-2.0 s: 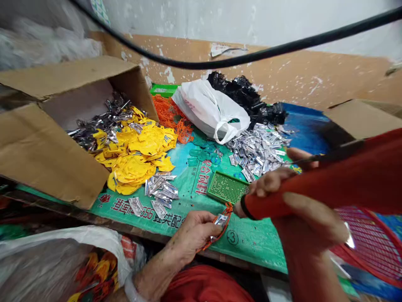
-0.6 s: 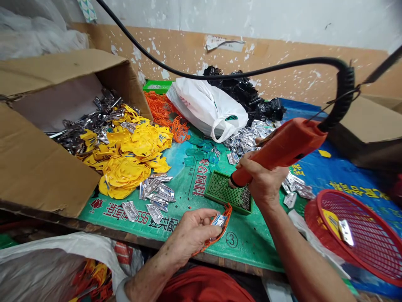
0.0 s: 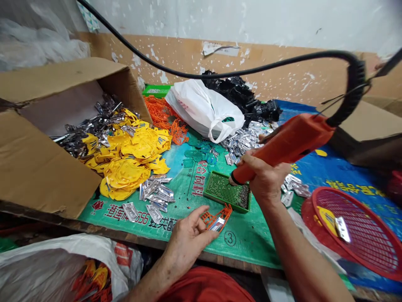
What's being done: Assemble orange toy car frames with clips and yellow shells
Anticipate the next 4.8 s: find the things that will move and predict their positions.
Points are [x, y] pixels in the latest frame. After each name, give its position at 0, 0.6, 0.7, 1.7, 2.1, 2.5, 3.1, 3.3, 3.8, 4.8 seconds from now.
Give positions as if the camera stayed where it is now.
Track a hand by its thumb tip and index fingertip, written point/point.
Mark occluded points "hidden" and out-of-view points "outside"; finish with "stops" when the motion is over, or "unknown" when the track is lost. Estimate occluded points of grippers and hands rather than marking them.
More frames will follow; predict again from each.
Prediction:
orange electric screwdriver: [284, 148] [318, 199] [316, 204] [312, 199] [308, 196] [313, 189] [311, 184] [311, 184] [305, 171] [313, 148]
orange toy car frame: [215, 220] [219, 228] [220, 233] [215, 230] [217, 232] [218, 232] [219, 232] [219, 232] [218, 233] [225, 223]
left hand: [217, 231]/[211, 209] [221, 248]/[228, 237] [217, 260]/[229, 244] [212, 234]/[217, 225] [216, 233]/[218, 223] [217, 232]/[218, 221] [220, 233]/[217, 220] [220, 232]/[216, 219] [220, 231]/[212, 219] [216, 234]/[219, 219]
right hand: [244, 155]/[253, 150] [326, 213]/[308, 147] [322, 222]/[302, 155] [348, 202]/[331, 147] [302, 215]/[293, 156] [284, 215]/[290, 165] [269, 216]/[271, 166] [261, 215]/[265, 161] [228, 210]/[235, 185] [262, 156]/[268, 157]

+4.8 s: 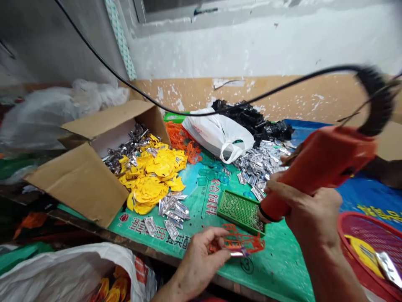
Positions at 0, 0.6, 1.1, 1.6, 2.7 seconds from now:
orange electric screwdriver: [317, 169] [295, 133] stops
orange toy car frame: [239, 242] [238, 226] [201, 230] [180, 231] [185, 209]
left hand: [230, 252]/[232, 237] [239, 236]/[234, 250] [202, 212]/[200, 227] [180, 225]/[187, 223] [189, 207]/[193, 207]
right hand: [267, 176]/[273, 176] [244, 220]/[236, 223] [207, 242]/[197, 221] [180, 201]/[181, 195] [213, 216]/[205, 216]

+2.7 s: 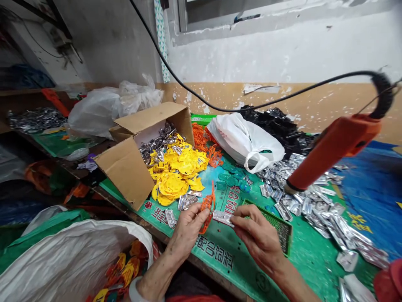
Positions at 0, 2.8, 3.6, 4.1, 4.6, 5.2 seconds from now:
orange toy car frame: [208, 211] [249, 246] [244, 238] [253, 237] [250, 240] [249, 245]
silver side clip: [223, 218] [215, 212] stops
silver side clip: hidden hidden [263, 249] [267, 259] [259, 249] [258, 261]
left hand: [212, 209]/[216, 210] [250, 228]/[254, 239] [241, 221]/[247, 230] [253, 232]/[257, 250] [254, 232]/[252, 252] [253, 233]/[252, 255]
right hand: [236, 224]/[228, 222] [297, 209]/[300, 210] [267, 253]/[261, 254] [263, 274]/[258, 258] [260, 251]/[255, 247] [267, 258]/[263, 260]

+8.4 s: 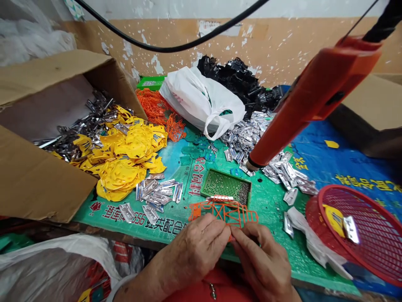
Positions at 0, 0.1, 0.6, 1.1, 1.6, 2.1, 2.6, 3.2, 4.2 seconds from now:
orange toy car frame: [225, 214] [228, 213] [229, 214] [226, 215] [225, 217] [222, 223] [221, 229] [219, 234] [222, 237]
silver side clip: [230, 233] [229, 232] [228, 233] [227, 232] [226, 237] [223, 246] [222, 252] [220, 257] [227, 259]
left hand: [227, 243]/[233, 236] [220, 236]/[227, 225] [213, 231]/[220, 235] [216, 234]/[222, 240] [215, 239]/[219, 242] [215, 251]/[213, 248] [213, 250]/[214, 253] [212, 254]/[217, 254] [217, 263]/[228, 265]
right hand: [239, 237]/[230, 231] [241, 235]/[232, 229] [242, 235]/[234, 229] [241, 235]/[232, 228] [242, 240]/[233, 232] [239, 247]/[231, 239] [238, 254]/[230, 247] [235, 259]/[226, 253] [230, 258]/[229, 258]

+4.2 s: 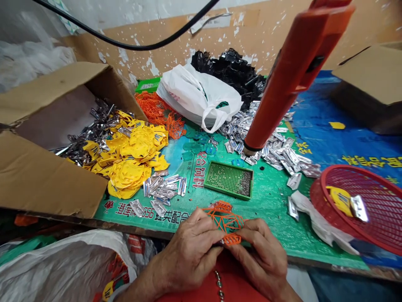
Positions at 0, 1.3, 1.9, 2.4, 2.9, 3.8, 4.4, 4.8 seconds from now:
orange electric screwdriver: [294, 77] [294, 77] [294, 77] [294, 77] [294, 77] [275, 134] [268, 140] [277, 134]
orange toy car frame: [225, 221] [229, 220] [227, 223] [222, 230] [211, 218] [207, 214] stops
silver side clip: [230, 241] [232, 244] [230, 243] [226, 246] [210, 210] [207, 206] stops
left hand: [221, 244]/[231, 245] [217, 241]/[232, 240] [220, 240]/[228, 242] [226, 248]/[229, 262] [213, 211]/[217, 226] [211, 208]/[215, 222] [212, 207]/[211, 223] [214, 208]/[219, 215]
right hand: [234, 239]/[233, 240] [239, 247]/[237, 240] [243, 243]/[236, 246] [229, 250]/[234, 253] [269, 129]/[313, 88] [228, 163]/[233, 163] [227, 167]/[231, 166] [229, 163]/[234, 164]

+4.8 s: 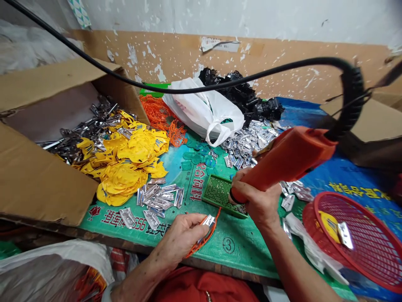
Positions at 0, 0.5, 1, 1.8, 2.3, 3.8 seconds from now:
orange electric screwdriver: [286, 161] [313, 174] [303, 173] [306, 181] [286, 159] [325, 169]
silver side clip: [208, 221] [210, 222] [212, 223] [210, 225] [207, 222] [209, 231]
left hand: [214, 225]/[217, 233] [218, 226]/[219, 237] [217, 227]/[215, 238] [218, 229]/[218, 239] [211, 224]/[212, 230] [213, 221]/[211, 226]
right hand: [234, 181]/[239, 182] [244, 199]/[254, 160] [225, 205]/[248, 154] [217, 215]/[226, 212] [235, 182]/[240, 181] [259, 193]/[275, 154]

